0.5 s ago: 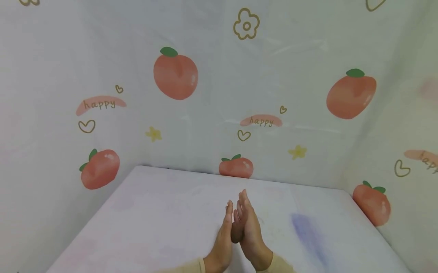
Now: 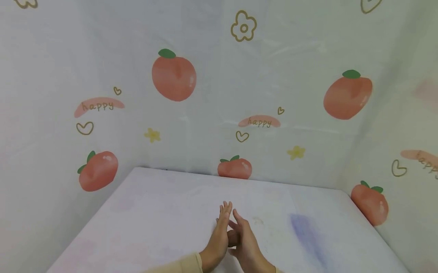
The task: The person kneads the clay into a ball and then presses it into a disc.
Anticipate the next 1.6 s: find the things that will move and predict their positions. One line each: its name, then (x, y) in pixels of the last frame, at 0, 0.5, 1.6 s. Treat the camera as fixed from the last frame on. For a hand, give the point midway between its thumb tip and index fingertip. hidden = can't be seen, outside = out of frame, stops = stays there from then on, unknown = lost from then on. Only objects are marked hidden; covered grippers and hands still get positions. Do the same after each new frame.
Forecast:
left hand: (230, 209) (223, 203) (226, 208)

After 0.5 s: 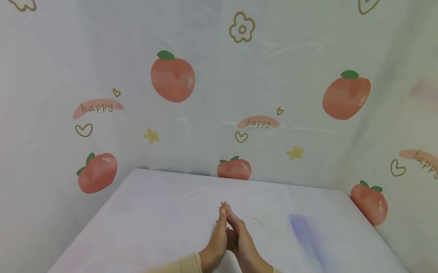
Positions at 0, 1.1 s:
right hand: (229, 209) (239, 202)

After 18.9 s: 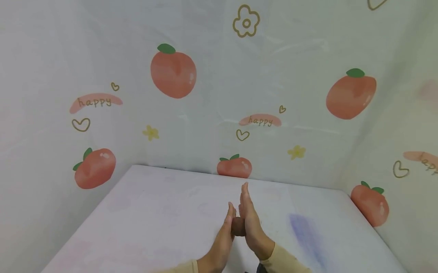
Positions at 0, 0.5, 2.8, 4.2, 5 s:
brown clay ball: (238, 227) (241, 226) (227, 226) (232, 226) (241, 229)
right hand: (240, 192) (246, 191) (235, 201) (243, 195) (254, 193)

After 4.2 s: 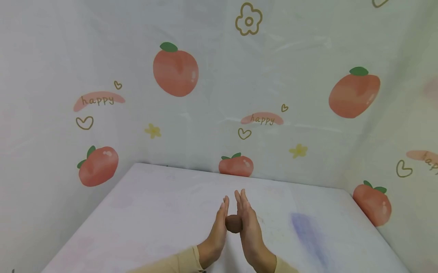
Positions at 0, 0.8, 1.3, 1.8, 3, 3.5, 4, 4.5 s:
brown clay ball: (233, 224) (242, 227) (234, 221) (235, 224) (241, 226) (237, 223) (242, 225) (242, 227)
left hand: (226, 202) (231, 210) (225, 193) (225, 199) (227, 205) (227, 198) (232, 199) (234, 206)
right hand: (244, 193) (255, 191) (245, 198) (244, 198) (253, 190) (246, 194) (252, 194) unknown

